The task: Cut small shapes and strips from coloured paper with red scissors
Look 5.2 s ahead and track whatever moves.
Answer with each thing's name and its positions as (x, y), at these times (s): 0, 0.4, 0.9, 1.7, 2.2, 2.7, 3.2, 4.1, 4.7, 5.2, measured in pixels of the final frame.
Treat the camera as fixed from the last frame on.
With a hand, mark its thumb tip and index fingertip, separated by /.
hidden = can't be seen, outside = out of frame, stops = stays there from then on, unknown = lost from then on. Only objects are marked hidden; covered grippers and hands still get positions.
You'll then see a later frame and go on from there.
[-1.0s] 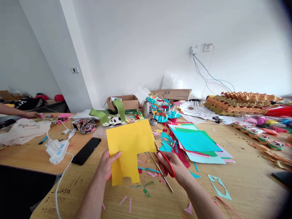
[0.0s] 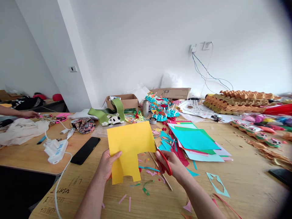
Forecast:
right hand: (153, 154)/(158, 163) (154, 153)/(159, 164) (156, 151)/(156, 164) (155, 151)/(156, 165) (154, 151)/(158, 165) (155, 152)/(157, 166) (155, 151)/(158, 165) (156, 151)/(157, 165) (155, 153)/(159, 167) (159, 153)/(161, 169)

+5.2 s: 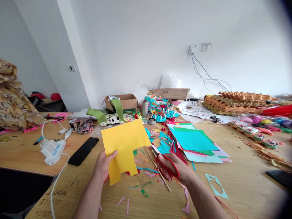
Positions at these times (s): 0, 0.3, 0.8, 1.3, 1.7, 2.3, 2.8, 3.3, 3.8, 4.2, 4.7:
yellow paper sheet: (125, 147) (127, 148) (128, 149) (128, 149) (128, 150) stops
left hand: (119, 151)/(118, 145) (120, 153)/(120, 148) (122, 153)/(121, 147) (122, 154)/(122, 147) (122, 154)/(122, 147) (123, 154)/(123, 149) stops
right hand: (158, 154)/(160, 170) (158, 151)/(159, 167) (157, 152)/(158, 167) (157, 152)/(159, 167) (157, 151)/(157, 166) (154, 153)/(158, 164) (155, 153)/(157, 167) (155, 151)/(156, 165) (155, 151)/(157, 166) (155, 153)/(159, 166) (155, 152)/(156, 165)

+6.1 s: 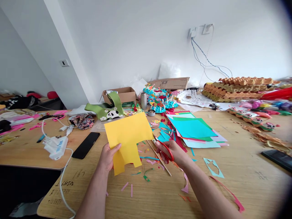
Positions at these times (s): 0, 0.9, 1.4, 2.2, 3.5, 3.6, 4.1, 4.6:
red-handled scissors: (161, 146) (162, 144) (167, 139) (160, 147) (163, 146) stops
right hand: (155, 143)/(158, 155) (155, 140)/(159, 149) (155, 142)/(162, 140) (154, 144)/(157, 153) stops

